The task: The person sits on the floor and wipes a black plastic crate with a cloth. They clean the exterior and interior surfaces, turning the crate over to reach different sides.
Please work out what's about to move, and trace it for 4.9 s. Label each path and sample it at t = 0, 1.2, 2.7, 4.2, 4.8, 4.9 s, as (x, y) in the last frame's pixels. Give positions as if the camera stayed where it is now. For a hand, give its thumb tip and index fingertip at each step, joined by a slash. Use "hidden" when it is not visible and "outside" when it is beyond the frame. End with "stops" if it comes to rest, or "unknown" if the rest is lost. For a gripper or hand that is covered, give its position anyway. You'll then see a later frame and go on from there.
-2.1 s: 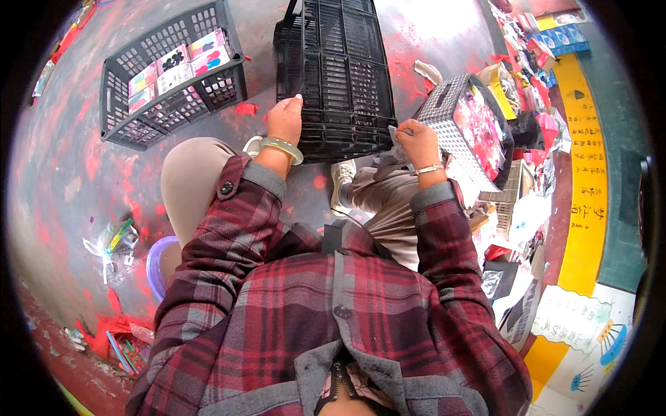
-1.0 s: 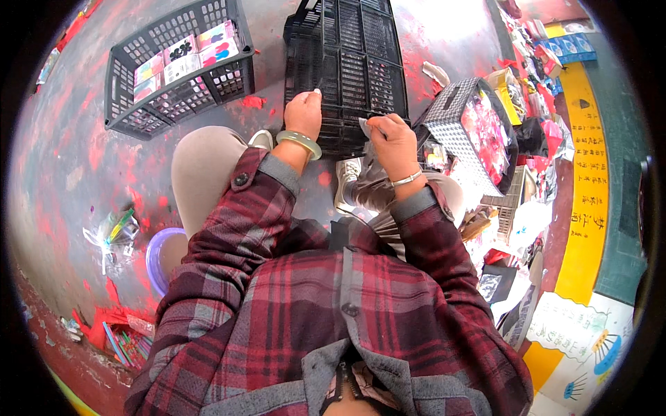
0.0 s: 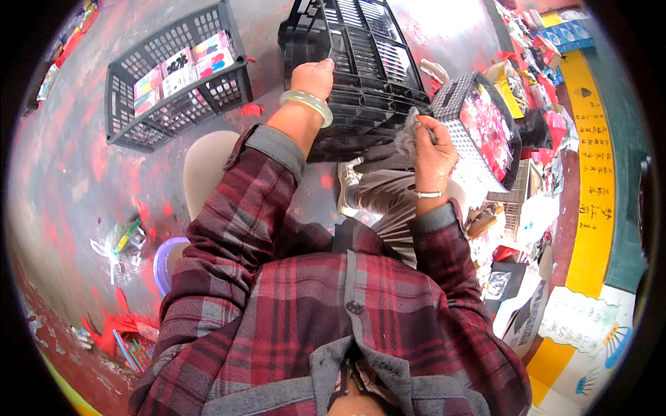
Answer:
black plastic crate: (356, 75) (365, 16) (340, 30) (340, 40) stops
grey cloth: (408, 135) (411, 90) (384, 39) (384, 37) (377, 66) (379, 62)
left hand: (331, 59)/(332, 66) (387, 24)/(367, 4) outside outside stops
right hand: (417, 126)/(419, 120) (420, 60)/(433, 71) outside outside outside outside

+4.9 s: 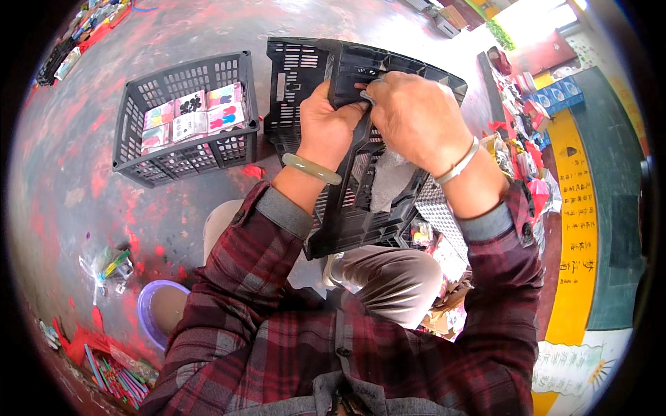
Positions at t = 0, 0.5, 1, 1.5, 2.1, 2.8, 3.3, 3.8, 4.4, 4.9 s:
black plastic crate: (359, 146) (356, 140) (362, 142) (361, 142) (361, 140) (369, 143) (363, 143) (366, 146) (376, 149) (376, 149)
grey cloth: (389, 179) (444, 158) (408, 106) (401, 137) (403, 146) (418, 158) (409, 158) (411, 159) (412, 167) (434, 157)
left hand: (364, 104)/(366, 86) (355, 96)/(355, 81) (350, 99)/(353, 84) (352, 95)/(353, 80) (352, 94)/(351, 79) (360, 100)/(362, 86) (364, 104)/(361, 87) (369, 109)/(367, 94) (378, 119)/(377, 103) (375, 120)/(376, 106)
right hand: (381, 106)/(378, 95) (486, 112)/(472, 103) (414, 106)/(406, 78) (412, 139)/(404, 119) (406, 119)/(391, 90) (436, 131)/(432, 124) (418, 104)/(423, 101) (418, 108)/(434, 109) (423, 110)/(436, 111) (456, 99)/(463, 105)

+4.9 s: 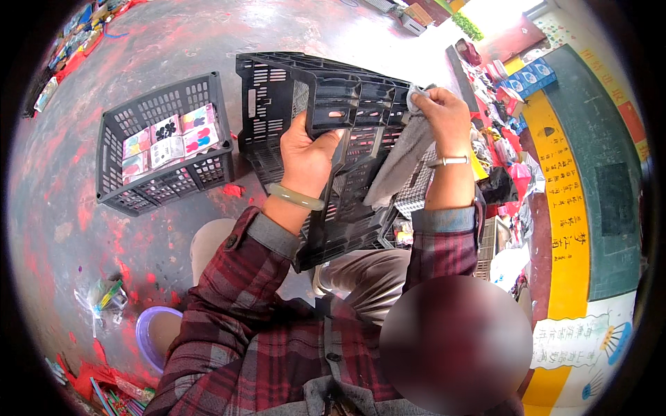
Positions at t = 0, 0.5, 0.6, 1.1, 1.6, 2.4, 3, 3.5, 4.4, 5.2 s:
grey cloth: (402, 156) (397, 155) (395, 158) (421, 167) (404, 163) (397, 157) (418, 168) (415, 157) (408, 155) (399, 161)
left hand: (338, 128)/(337, 115) (337, 131)/(334, 116) (338, 131)/(335, 116) (337, 121)/(336, 105) (341, 121)/(338, 104) (329, 117)/(324, 97) (332, 123)/(330, 107) (331, 123)/(328, 106) (320, 116)/(316, 100) (315, 116)/(310, 98)
right hand: (417, 97)/(425, 101) (410, 92)/(422, 92) (411, 93)/(422, 92) (456, 122)/(460, 118) (410, 108)/(426, 105) (421, 117)/(423, 102) (456, 125)/(462, 114) (428, 93)/(428, 89) (446, 117)/(447, 106) (423, 129)/(413, 101)

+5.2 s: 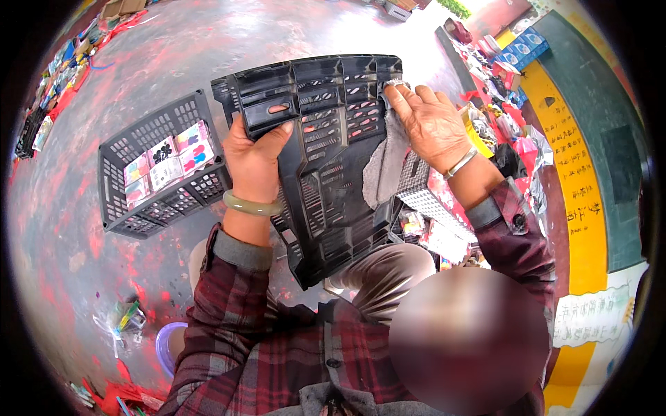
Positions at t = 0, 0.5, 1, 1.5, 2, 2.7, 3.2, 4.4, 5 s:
grey cloth: (386, 154) (384, 162) (399, 166) (377, 161) (374, 174) (386, 155) (403, 148) (346, 156) (349, 170)
left hand: (286, 122)/(278, 104) (291, 125)/(283, 108) (283, 119)/(274, 101) (283, 121)/(273, 103) (287, 120)/(277, 102) (278, 111)/(270, 95) (278, 113)/(269, 95) (294, 113)/(283, 96) (292, 111)/(282, 96)
right hand: (408, 116)/(392, 88) (405, 122)/(397, 102) (439, 113)/(432, 106) (396, 104)/(398, 97) (392, 123)/(396, 112) (425, 110)/(414, 112) (413, 100)/(423, 92) (343, 105)/(357, 109) (349, 124)/(366, 119)

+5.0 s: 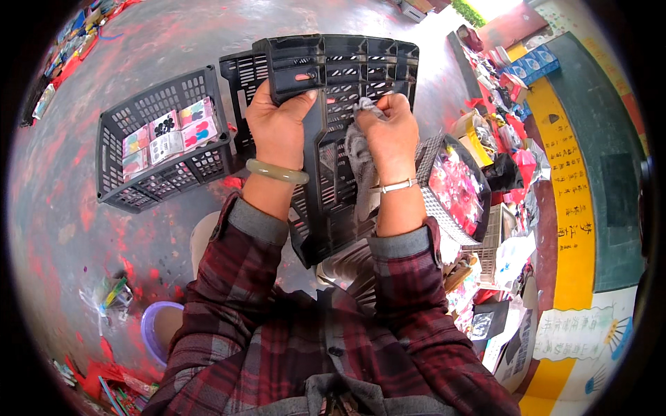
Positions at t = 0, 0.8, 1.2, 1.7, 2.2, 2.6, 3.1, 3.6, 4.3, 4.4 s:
black plastic crate: (327, 140) (314, 141) (312, 144) (308, 140) (309, 132) (307, 137) (315, 135) stops
grey cloth: (360, 158) (354, 166) (318, 117) (308, 109) (323, 192) (321, 187) (365, 173) (399, 164) (363, 132) (380, 128)
left hand: (314, 93)/(307, 76) (308, 92)/(302, 74) (296, 94)/(308, 73) (282, 71)/(297, 75) (284, 70)/(300, 75) (281, 69)/(297, 72) (282, 73)/(297, 76) (276, 62)/(292, 66) stops
right hand: (366, 113)/(382, 110) (358, 121)/(367, 118) (320, 118)/(326, 103) (320, 123)/(321, 105) (321, 142)/(317, 134) (324, 116)/(318, 99) (318, 154)/(321, 148) (429, 141)/(423, 126) (366, 134)/(369, 114) (391, 104)/(400, 83)

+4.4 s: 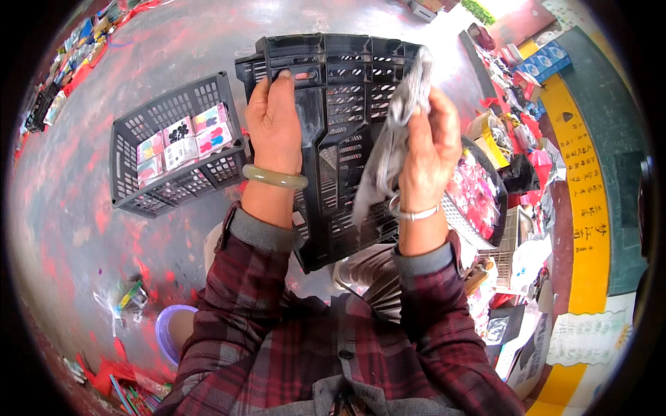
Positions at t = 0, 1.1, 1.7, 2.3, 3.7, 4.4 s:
black plastic crate: (333, 144) (340, 143) (346, 148) (345, 153) (331, 121) (335, 142)
grey cloth: (393, 135) (402, 166) (406, 173) (412, 150) (371, 109) (313, 91)
left hand: (282, 71)/(297, 71) (281, 74)/(291, 71) (291, 85)/(302, 83) (294, 85)/(303, 79) (309, 117)/(329, 128) (305, 107)/(332, 98)
right hand: (405, 111)/(412, 88) (418, 109)/(426, 105) (420, 119)/(423, 117) (427, 89)/(430, 88) (379, 120)/(375, 102) (334, 101)/(320, 88)

